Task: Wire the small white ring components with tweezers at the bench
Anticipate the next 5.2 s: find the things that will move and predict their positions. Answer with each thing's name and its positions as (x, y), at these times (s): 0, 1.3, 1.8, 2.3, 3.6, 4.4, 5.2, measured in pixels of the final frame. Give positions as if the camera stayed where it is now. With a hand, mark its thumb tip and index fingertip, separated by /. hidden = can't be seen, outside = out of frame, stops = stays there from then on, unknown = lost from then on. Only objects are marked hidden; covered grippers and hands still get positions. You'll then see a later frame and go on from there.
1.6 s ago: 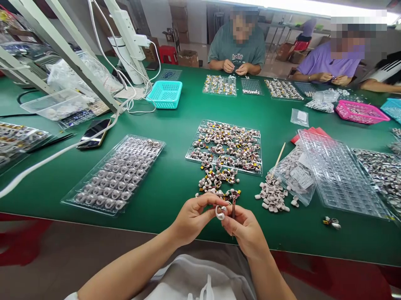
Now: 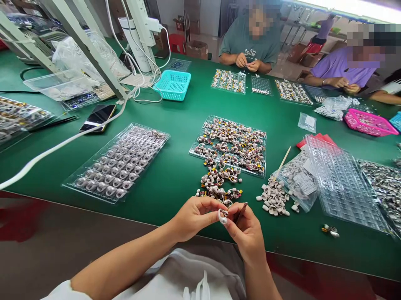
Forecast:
metal tweezers: (241, 213) (255, 223) (265, 228) (258, 227) (236, 232) hidden (236, 222)
white ring-shaped earbud component: (223, 216) (221, 209) (222, 206) (222, 207) (225, 213) (228, 211) (225, 203)
left hand: (226, 214)/(229, 211) (226, 210)/(224, 209) (224, 207)/(222, 204) (224, 207)/(223, 204) (231, 215)/(227, 214) (231, 210)/(230, 212) (228, 201)/(226, 200)
right hand: (227, 219)/(230, 213) (254, 218)/(238, 210) (262, 229)/(259, 223) (255, 228)/(252, 223) (240, 262)/(228, 253) (267, 200)/(262, 198) (234, 214)/(232, 204)

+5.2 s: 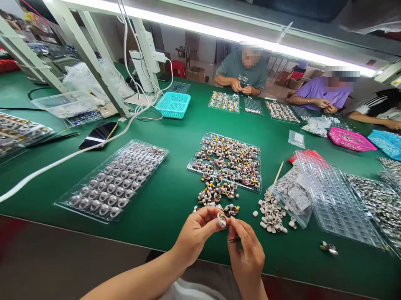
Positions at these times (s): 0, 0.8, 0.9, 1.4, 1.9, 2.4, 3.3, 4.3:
metal tweezers: (234, 240) (241, 230) (241, 229) (239, 231) (241, 230) (243, 231) (240, 230) (236, 246)
white ring-shaped earbud component: (222, 219) (220, 224) (220, 224) (222, 227) (223, 228) (226, 228) (227, 229) (222, 247)
left hand: (225, 217)/(223, 216) (223, 221)/(222, 221) (222, 222)/(222, 221) (221, 224)/(225, 222) (221, 227)/(226, 221) (222, 227)/(229, 222) (223, 229)/(235, 220) (227, 241)/(221, 224)
right hand: (231, 231)/(229, 220) (228, 229)/(224, 223) (227, 229)/(224, 222) (227, 228)/(227, 221) (227, 228)/(226, 221) (229, 227)/(227, 220) (230, 229)/(224, 222) (225, 247)/(216, 231)

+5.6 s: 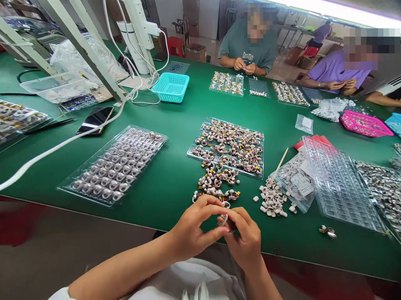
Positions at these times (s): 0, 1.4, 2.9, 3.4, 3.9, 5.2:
metal tweezers: (232, 231) (229, 248) hidden hidden hidden hidden
white ring-shaped earbud component: (225, 220) (222, 227) hidden hidden hidden hidden
right hand: (225, 221)/(221, 212) (222, 230)/(219, 218) unknown

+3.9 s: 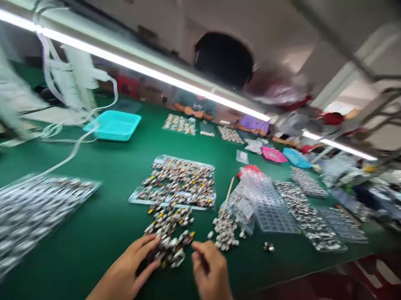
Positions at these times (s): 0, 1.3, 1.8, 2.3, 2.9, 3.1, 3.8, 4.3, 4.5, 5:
metal tweezers: hidden hidden hidden hidden (199, 238) (196, 242) (191, 256) stops
white ring-shaped earbud component: hidden hidden hidden (181, 236) (175, 247) (174, 247) (175, 259) (174, 266) stops

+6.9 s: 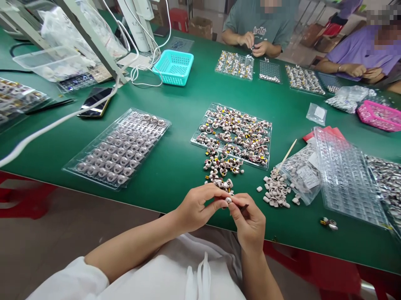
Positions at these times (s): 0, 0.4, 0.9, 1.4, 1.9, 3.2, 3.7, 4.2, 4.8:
metal tweezers: (243, 209) (244, 209) (244, 210) (242, 215) (239, 221) (244, 203) hidden hidden (245, 206)
white ring-shaped earbud component: (228, 202) (229, 199) (229, 199) (226, 203) (219, 213) (231, 197) (234, 204) (238, 215) (231, 197)
left hand: (227, 203)/(231, 199) (227, 201)/(232, 199) (226, 201)/(232, 198) (227, 204)/(229, 202) (221, 219)/(224, 204) unknown
right hand: (231, 205)/(229, 202) (231, 204)/(231, 203) (231, 204)/(229, 202) (230, 208)/(227, 206) (222, 217)/(219, 217) (237, 199)/(233, 192) (240, 214)/(235, 206) (247, 212)/(239, 206) (236, 207)/(239, 201)

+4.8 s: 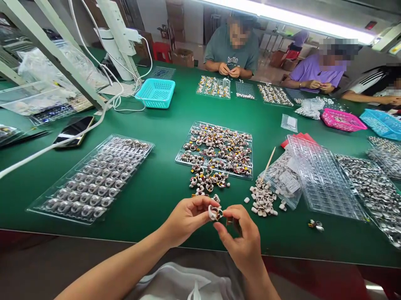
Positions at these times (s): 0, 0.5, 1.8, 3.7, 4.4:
metal tweezers: (229, 221) (229, 218) (229, 212) hidden hidden
left hand: (220, 214)/(219, 208) (214, 216)/(219, 211) (219, 216)/(220, 214) (214, 234)/(224, 213) (210, 237)/(220, 215)

